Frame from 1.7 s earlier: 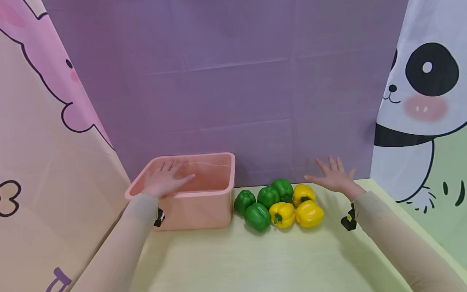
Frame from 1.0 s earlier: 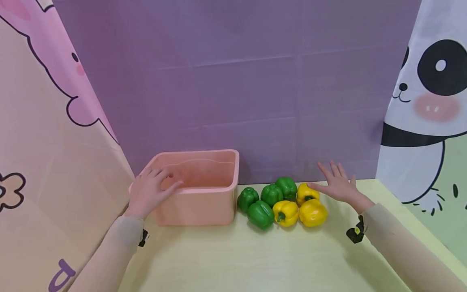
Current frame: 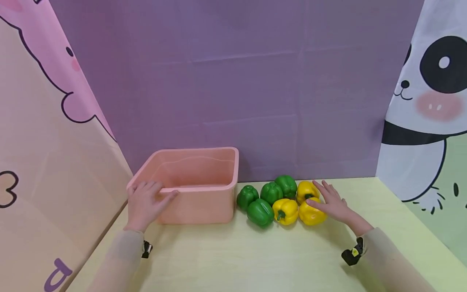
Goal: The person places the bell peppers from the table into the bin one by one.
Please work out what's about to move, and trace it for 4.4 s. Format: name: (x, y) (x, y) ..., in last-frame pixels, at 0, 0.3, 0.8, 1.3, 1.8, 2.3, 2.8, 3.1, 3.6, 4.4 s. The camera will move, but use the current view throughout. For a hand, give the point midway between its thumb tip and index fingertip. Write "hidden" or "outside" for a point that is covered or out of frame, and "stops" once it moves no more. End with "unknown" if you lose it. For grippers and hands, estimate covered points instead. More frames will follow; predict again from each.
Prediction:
right hand: (302, 190) (303, 191) (300, 202) (302, 204) (302, 207) (303, 207) (301, 209) (297, 212) stops

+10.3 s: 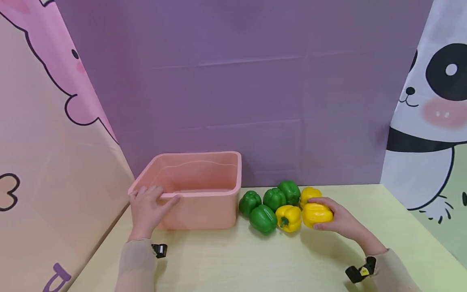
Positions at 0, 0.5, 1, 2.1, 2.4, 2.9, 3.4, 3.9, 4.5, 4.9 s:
yellow bell pepper: (317, 215) (309, 213) (301, 207) (287, 199) (282, 196) (276, 191) (271, 189) (262, 184) (255, 180) (244, 175)
right hand: (302, 211) (295, 208) (287, 204) (273, 196) (268, 192) (262, 188) (258, 185) (249, 181) (242, 176) (232, 172)

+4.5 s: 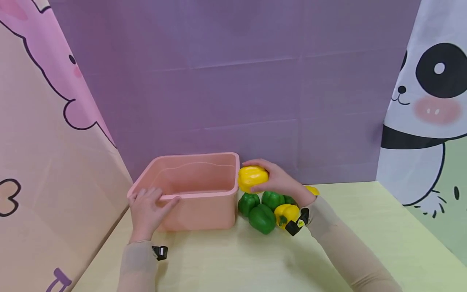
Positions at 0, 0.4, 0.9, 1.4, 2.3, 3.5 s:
yellow bell pepper: (253, 179) (242, 175) (232, 175) (226, 175) (220, 178) (213, 181)
right hand: (240, 177) (231, 172) (220, 173) (213, 171) (206, 175) (200, 177)

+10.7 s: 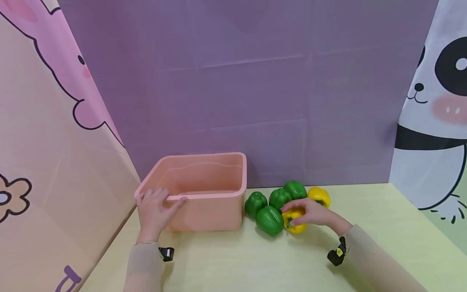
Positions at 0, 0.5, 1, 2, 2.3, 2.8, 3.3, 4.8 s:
yellow bell pepper: (295, 221) (298, 226) (298, 227) (299, 226) (299, 226) (299, 226) (300, 226) (307, 215)
right hand: (279, 216) (281, 222) (282, 222) (287, 222) (287, 222) (287, 222) (287, 221) (293, 210)

